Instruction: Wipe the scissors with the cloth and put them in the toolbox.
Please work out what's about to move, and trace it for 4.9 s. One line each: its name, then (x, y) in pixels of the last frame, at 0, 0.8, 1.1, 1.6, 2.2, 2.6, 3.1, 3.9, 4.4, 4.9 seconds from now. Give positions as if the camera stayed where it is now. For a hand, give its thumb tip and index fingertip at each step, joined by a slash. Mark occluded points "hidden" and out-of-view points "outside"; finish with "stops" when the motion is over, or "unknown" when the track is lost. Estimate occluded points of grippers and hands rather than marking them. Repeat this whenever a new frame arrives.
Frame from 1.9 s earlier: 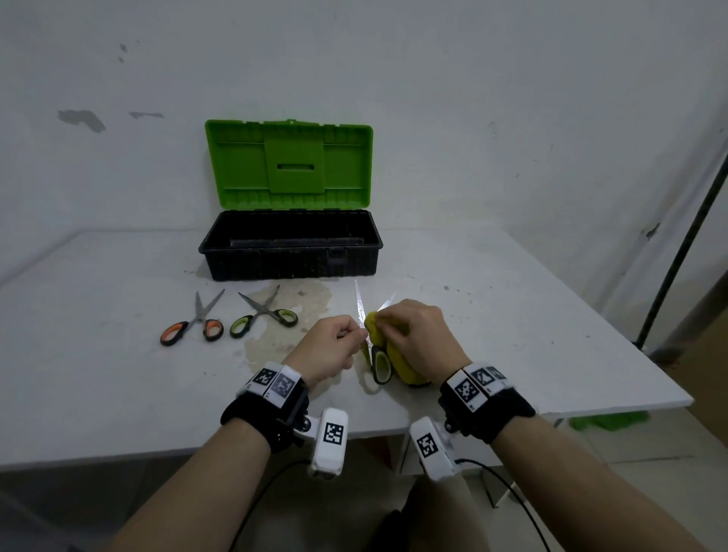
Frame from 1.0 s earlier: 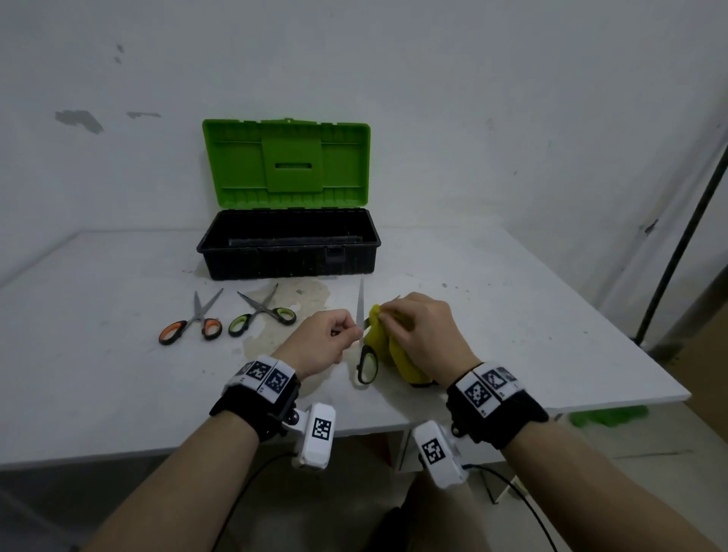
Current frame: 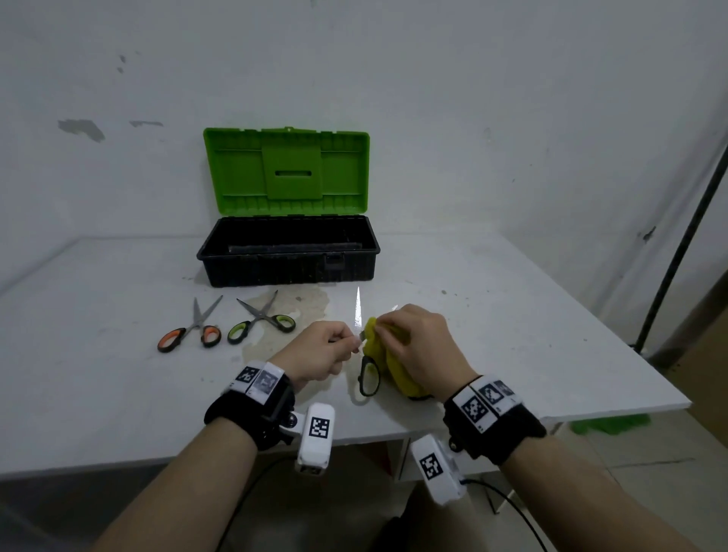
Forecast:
yellow cloth: (394, 364) (399, 346) (400, 359) (392, 370) (395, 365) (394, 374) (391, 373) (390, 364) (398, 345) (387, 379)
right hand: (380, 329)/(376, 327) (403, 312)/(400, 313) (386, 327)/(386, 321) (373, 340)/(373, 326) (379, 326)/(371, 323) (376, 336)/(366, 336) (376, 336)/(367, 336) (379, 321)/(371, 322) (399, 294)/(390, 293) (369, 339)/(361, 341)

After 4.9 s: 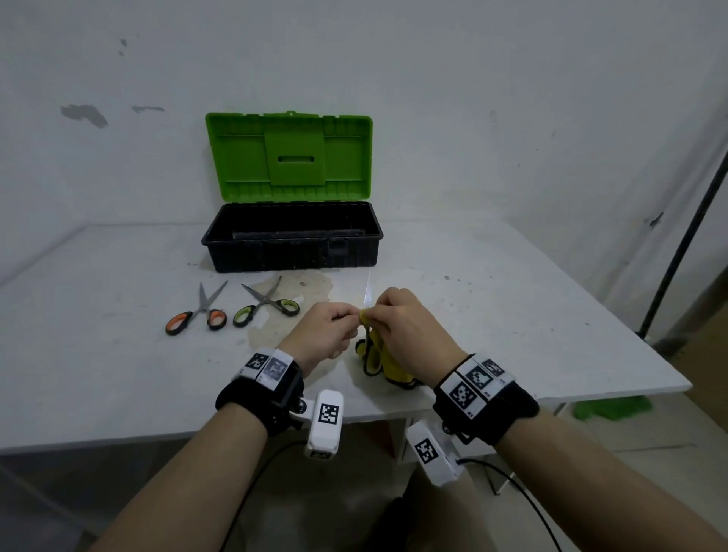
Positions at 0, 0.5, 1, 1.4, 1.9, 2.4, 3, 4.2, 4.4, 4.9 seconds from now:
green and black scissors: (366, 324) (366, 319) (363, 311) (355, 315) (358, 312) (361, 308) (364, 309) (346, 302) (340, 305) (358, 313)
yellow cloth: (389, 360) (397, 377) (388, 366) (388, 363) (380, 374) (384, 371) (386, 363) (396, 345) (406, 338) (386, 347)
left hand: (358, 316)/(366, 327) (355, 317)/(363, 328) (356, 312)/(363, 324) (349, 313)/(354, 316) (346, 311)/(366, 313) (349, 310)/(370, 312) (354, 311)/(373, 313) (347, 297)/(347, 300) (340, 300)/(336, 307) (355, 314)/(354, 322)
right hand: (372, 320)/(364, 323) (375, 343)/(364, 349) (373, 327)/(365, 329) (374, 314)/(371, 324) (359, 335)/(351, 336) (366, 323)/(359, 326) (378, 311)/(369, 312) (399, 288)/(395, 287) (412, 279)/(404, 282) (365, 311)/(361, 303)

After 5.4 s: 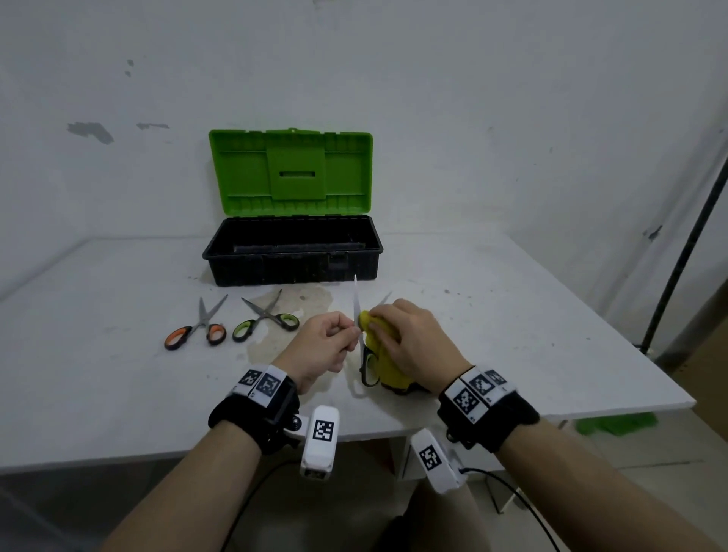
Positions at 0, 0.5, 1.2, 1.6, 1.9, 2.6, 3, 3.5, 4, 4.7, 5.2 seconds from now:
green and black scissors: (359, 331) (364, 337) (359, 339) (362, 340) (360, 340) (363, 354) (362, 359) (359, 359) (363, 361) (367, 356) (368, 357)
yellow cloth: (389, 364) (392, 369) (402, 347) (394, 364) (397, 370) (400, 369) (392, 383) (392, 384) (395, 383) (396, 355) (396, 353)
left hand: (355, 330)/(354, 338) (360, 333)/(358, 341) (353, 338)/(350, 344) (355, 338)/(353, 344) (354, 337)/(351, 344) (362, 345)/(362, 355) (360, 349)/(361, 358) (357, 347)/(359, 357) (363, 347)/(363, 355) (364, 351)/(365, 360) (363, 352)/(364, 361)
right hand: (372, 324)/(369, 317) (375, 323)/(372, 322) (394, 306)/(392, 302) (381, 322)/(378, 318) (375, 333)/(374, 326) (375, 339)/(367, 327) (368, 350)/(362, 340) (367, 341)/(362, 337) (370, 335)/(365, 334) (384, 301)/(384, 305) (386, 300)/(387, 304)

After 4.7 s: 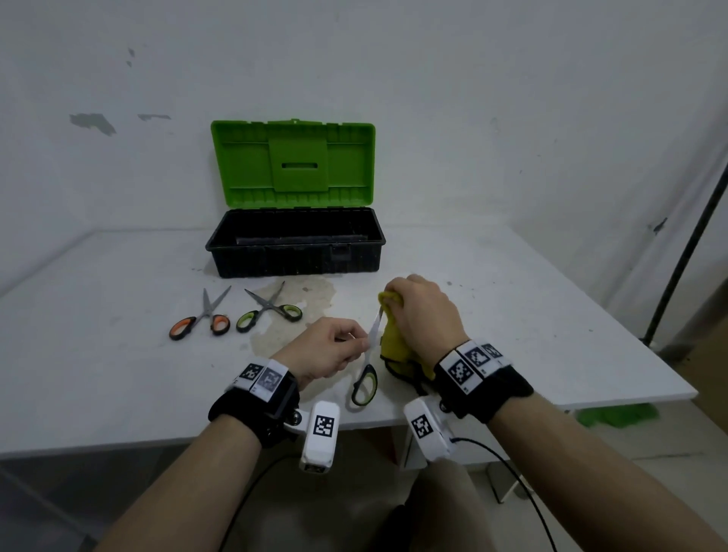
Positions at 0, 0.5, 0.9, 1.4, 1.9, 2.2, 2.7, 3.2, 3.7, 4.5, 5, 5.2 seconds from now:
green and black scissors: (370, 346) (370, 347) (365, 336) (367, 333) (366, 329) (358, 327) (359, 321) (360, 322) (357, 324) (360, 322) (361, 309) (363, 301)
yellow cloth: (398, 345) (399, 343) (399, 367) (396, 390) (393, 381) (395, 371) (384, 380) (386, 387) (384, 369) (436, 342) (432, 353) (432, 353)
left hand: (366, 341)/(367, 350) (366, 342)/(367, 351) (356, 326)/(360, 336) (357, 332)/(360, 344) (357, 329)/(364, 338) (351, 322)/(360, 331) (357, 320)/(374, 324) (355, 318)/(371, 323) (356, 320)/(373, 329) (351, 318)/(365, 316) (351, 302)/(368, 304) (350, 298)/(366, 298)
right hand: (386, 292)/(387, 296) (389, 290)/(389, 294) (374, 320)/(377, 314) (364, 352)/(359, 348) (365, 337)/(365, 336) (372, 330)/(369, 320) (359, 337)/(357, 334) (358, 345)/(354, 343) (367, 323)/(365, 325) (426, 293)/(421, 292) (377, 314)/(384, 318) (380, 314)/(389, 336)

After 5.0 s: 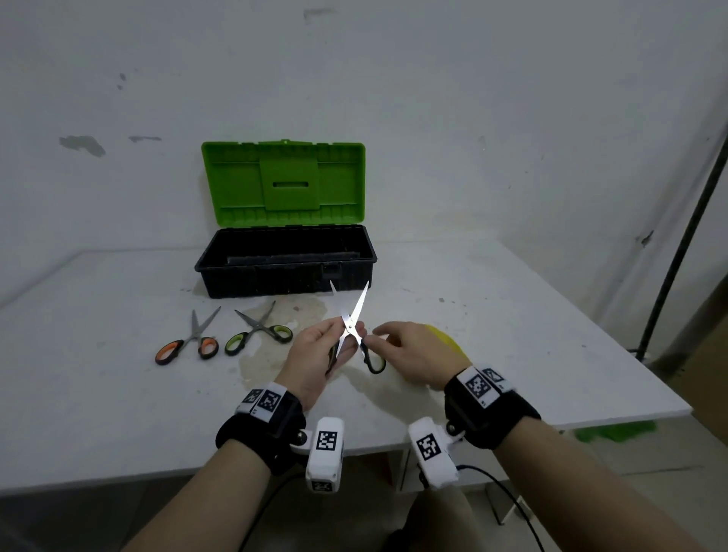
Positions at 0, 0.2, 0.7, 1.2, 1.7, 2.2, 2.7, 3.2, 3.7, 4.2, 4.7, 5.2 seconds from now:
green and black scissors: (351, 330) (353, 322) (362, 303) (351, 295) (337, 239) (334, 231) hidden hidden hidden hidden hidden hidden
green and black scissors: (258, 328) (258, 328) (258, 328) (258, 328) (258, 328) (258, 328) (258, 328) (258, 328) (258, 328) (260, 327) (284, 328) (340, 344)
yellow cloth: (444, 339) (444, 339) (444, 339) (444, 339) (444, 339) (444, 339) (444, 339) (444, 339) (444, 339) (406, 356) (382, 349) (381, 364)
left hand: (341, 323)/(358, 326) (340, 319)/(356, 319) (332, 330)/(340, 331) (336, 321)/(339, 321) (324, 266)/(327, 264) (205, 237)/(202, 237) (202, 257)/(200, 254) (202, 255)/(200, 253) (228, 300)/(229, 295) (251, 338)/(242, 341) (268, 340)/(274, 332) (332, 339)/(337, 354)
right hand: (367, 335)/(375, 338) (370, 336)/(380, 359) (377, 318)/(378, 335) (358, 307)/(362, 310) (333, 265)/(348, 276) (331, 237)/(350, 240) (302, 267)/(322, 264) (310, 268)/(322, 267) (336, 280)/(343, 287) (393, 346)/(409, 342) (378, 308)/(378, 305) (379, 330)/(378, 325)

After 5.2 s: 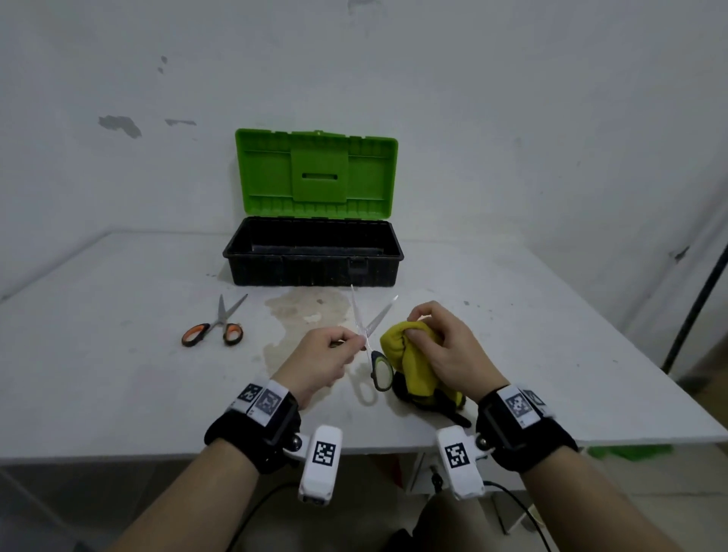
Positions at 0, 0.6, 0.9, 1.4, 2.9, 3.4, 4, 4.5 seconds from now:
green and black scissors: (367, 340) (382, 345) (382, 343) (391, 348) (381, 354) (382, 349) (388, 341) (386, 347)
left hand: (361, 335)/(364, 350) (380, 343)/(383, 357) (379, 341)/(380, 356) (390, 344)/(392, 359) (379, 350)/(377, 362) (380, 345)/(378, 356) (385, 336)/(382, 347) (384, 345)/(381, 353)
right hand: (410, 329)/(410, 324) (386, 354)/(395, 336) (408, 341)/(406, 335) (396, 346)/(401, 332) (422, 317)/(419, 321) (422, 311)/(419, 314) (409, 318)/(407, 322) (426, 315)/(423, 322)

